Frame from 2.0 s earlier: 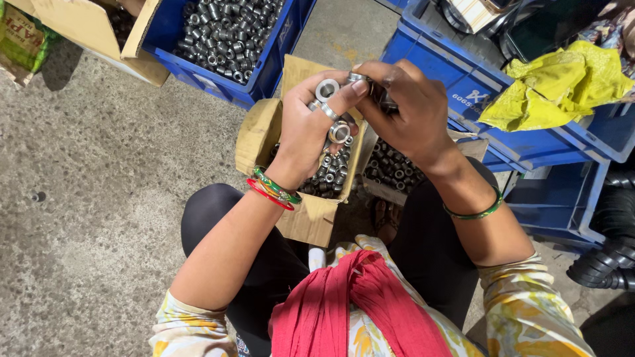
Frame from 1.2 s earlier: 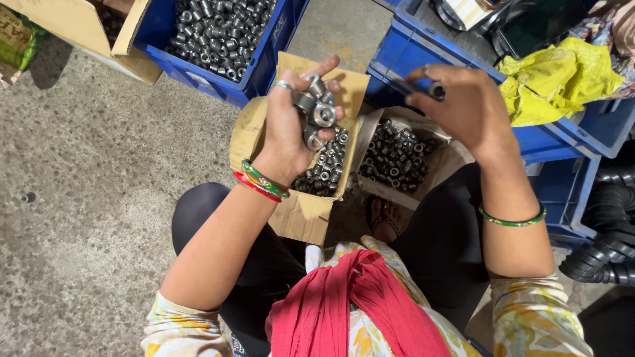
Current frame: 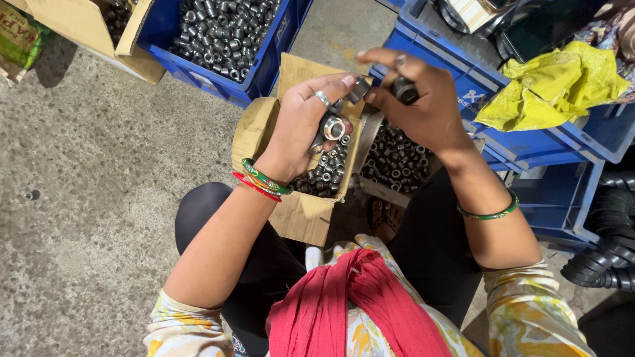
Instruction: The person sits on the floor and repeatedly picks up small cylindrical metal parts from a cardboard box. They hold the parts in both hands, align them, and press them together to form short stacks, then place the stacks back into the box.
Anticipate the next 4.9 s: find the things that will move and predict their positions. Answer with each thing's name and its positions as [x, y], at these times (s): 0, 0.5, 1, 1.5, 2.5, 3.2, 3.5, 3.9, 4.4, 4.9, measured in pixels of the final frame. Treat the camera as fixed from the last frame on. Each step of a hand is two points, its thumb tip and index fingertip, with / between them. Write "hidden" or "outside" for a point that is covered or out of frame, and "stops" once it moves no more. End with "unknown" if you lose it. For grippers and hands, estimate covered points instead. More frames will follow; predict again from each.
small bunch of steel bushings: [404, 90] [394, 99] [402, 97] [398, 101] [396, 99] [393, 93] [390, 96] [391, 95] [390, 94] [395, 87]
steel bushing: [358, 90] [363, 81] [371, 86] [369, 89] [367, 83] [362, 78] [363, 80] [365, 79] [365, 79] [364, 74]
left hand: [342, 84]/[358, 84] [354, 85]/[363, 84] [347, 81]/[366, 94] [352, 83]/[371, 92] [347, 81]/[362, 87] [343, 71]/[354, 95] [350, 80]/[359, 83] [349, 79]/[358, 91] [342, 76]/[355, 90] [336, 70]/[356, 94]
right hand: [365, 96]/[364, 61] [363, 94]/[367, 68] [360, 93]/[370, 70] [361, 94]/[368, 74] [359, 87]/[362, 70] [353, 88]/[361, 65] [355, 86]/[361, 65] [355, 88]/[362, 66] [354, 88]/[361, 68] [359, 79]/[362, 69]

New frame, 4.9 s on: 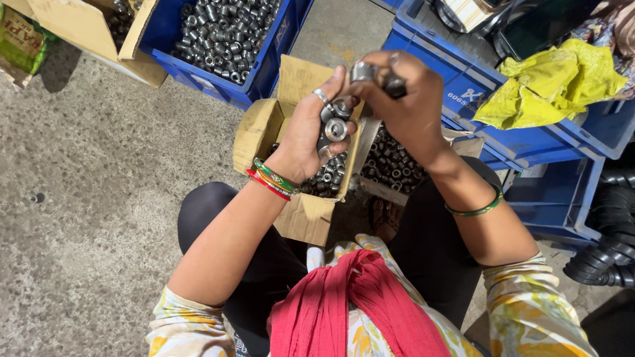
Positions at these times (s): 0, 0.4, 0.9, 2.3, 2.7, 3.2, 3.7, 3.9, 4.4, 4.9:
handful of steel bushings: [334, 124] [317, 109] [322, 111] [329, 123] [331, 122] [325, 117] stops
small bunch of steel bushings: [393, 85] [402, 85] [377, 107] [386, 96] [392, 94] [383, 103] [384, 100] [390, 97] [392, 84] [389, 79]
left hand: [334, 70]/[354, 94] [305, 67]/[314, 82] [316, 69]/[330, 74] [352, 81]/[357, 75] [345, 75]/[365, 82] [354, 83]/[356, 73] [353, 84]/[361, 77] [349, 81]/[366, 77] [346, 76]/[364, 65] [347, 74]/[358, 57]
right hand: [357, 78]/[360, 69] [431, 28]/[407, 78] [344, 104]/[338, 97] [354, 83]/[364, 66] [355, 81]/[367, 67] [356, 87]/[364, 67] [355, 87]/[363, 67] [351, 85]/[364, 64] [359, 80]/[361, 62] [363, 75]/[358, 55]

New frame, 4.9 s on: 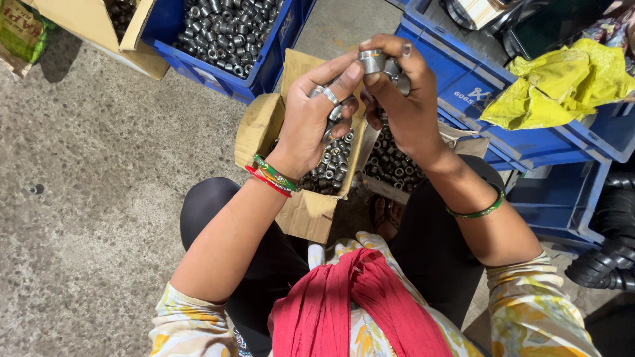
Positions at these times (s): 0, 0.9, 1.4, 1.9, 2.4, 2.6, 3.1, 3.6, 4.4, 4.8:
handful of steel bushings: [332, 113] [334, 115] [338, 116] [330, 115] [321, 95] [320, 95] [310, 104] [326, 107] [335, 118] [333, 115]
small bunch of steel bushings: [398, 76] [396, 82] [399, 88] [400, 87] [396, 95] [390, 101] [417, 97] [376, 105] [397, 101] [399, 99]
left hand: [355, 70]/[366, 53] [358, 73]/[366, 65] [345, 68]/[364, 88] [358, 70]/[365, 71] [360, 79]/[360, 66] [361, 81]/[359, 69] [299, 61]/[314, 61] [319, 77]/[343, 58] [350, 73]/[366, 77] [357, 79]/[369, 77]
right hand: [371, 72]/[366, 51] [363, 73]/[367, 54] [363, 79]/[371, 58] [362, 77]/[372, 53] [380, 76]/[375, 53] [385, 75]/[371, 51] [399, 106]/[401, 90] [341, 110]/[338, 86] [360, 85]/[369, 63] [363, 83]/[370, 63]

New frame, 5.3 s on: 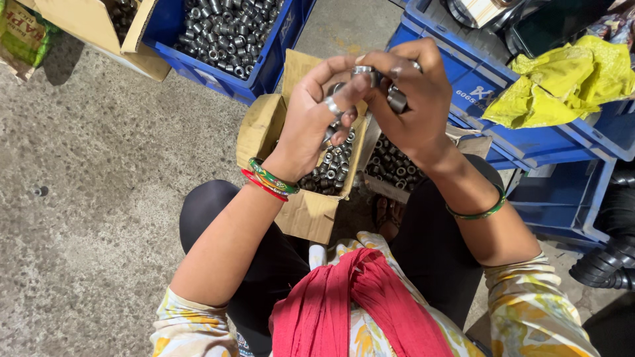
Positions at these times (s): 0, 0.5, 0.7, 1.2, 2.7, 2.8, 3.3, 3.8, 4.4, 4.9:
handful of steel bushings: [333, 114] [334, 118] [336, 117] [327, 94] [330, 119] [329, 118] [333, 118] [337, 119] [242, 85] [221, 80]
small bunch of steel bushings: [396, 98] [400, 92] [398, 92] [392, 92] [396, 97] [395, 96] [396, 94] [396, 85] [335, 120] hidden
left hand: [359, 82]/[366, 68] [347, 72]/[369, 81] [345, 67]/[369, 82] [370, 77]/[358, 61] [343, 72]/[362, 83] [346, 72]/[365, 79] [347, 72]/[363, 69] [340, 66]/[358, 94] [198, 51]/[213, 53] [173, 54]/[190, 45]
right hand: [364, 82]/[368, 62] [356, 81]/[366, 59] [356, 81]/[366, 56] [358, 82]/[359, 62] [357, 82]/[369, 61] [357, 80]/[369, 61] [354, 81]/[367, 59] [357, 77]/[362, 65] [330, 88]/[321, 105] outside

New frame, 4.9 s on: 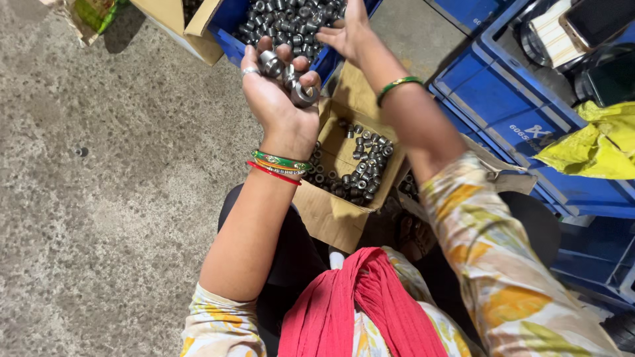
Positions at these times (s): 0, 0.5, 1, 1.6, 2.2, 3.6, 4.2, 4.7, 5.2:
handful of steel bushings: [286, 78] [350, 100] [372, 117] [375, 122] [381, 127] [383, 129] [387, 130] [371, 117] [375, 132]
steel bushing: hidden [361, 64] [408, 82] [416, 93] [431, 93] [429, 96] [432, 98] [464, 97] [434, 114]
left hand: [247, 47]/[265, 40] [352, 48]/[355, 32] [396, 75]/[397, 73] [412, 80]/[410, 91] [414, 82]/[423, 98] [427, 99]/[424, 93] [423, 89]/[428, 99] [374, 57]/[396, 67] [392, 60]/[411, 71]
right hand: outside [381, 60]/[375, 22] [402, 95]/[425, 60] [414, 99]/[421, 76] [416, 98]/[437, 82] [418, 98]/[438, 84] [417, 101]/[439, 83] [462, 81]/[448, 69] [395, 125]/[400, 97]

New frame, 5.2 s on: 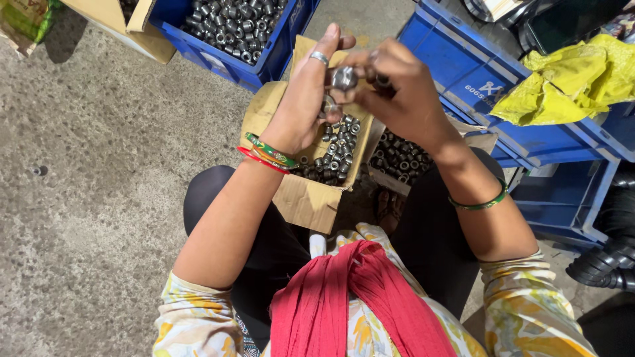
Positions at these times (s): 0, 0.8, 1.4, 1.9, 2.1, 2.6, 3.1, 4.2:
handful of steel bushings: [328, 106] [331, 109] [334, 113] [338, 113] hidden hidden hidden [319, 94]
steel bushing: [381, 79] [418, 71] [411, 87] [413, 86] [410, 85] [408, 85] [407, 85] [427, 52]
steel bushing: [343, 78] [385, 54] [382, 70] [384, 66] [379, 63] [381, 65] [380, 65] [405, 61]
left hand: [330, 28]/[356, 39] [368, 62]/[377, 30] [362, 63]/[378, 38] [364, 56]/[380, 36] [375, 67]/[370, 28] [372, 65]/[372, 36] [371, 68]/[369, 33] [291, 19]/[330, 27]
right hand: [345, 95]/[346, 66] [370, 62]/[393, 49] [369, 74]/[388, 58] [369, 71]/[388, 55] [366, 69]/[385, 52] [365, 71]/[384, 53] [366, 70]/[384, 49] [442, 30]/[414, 46]

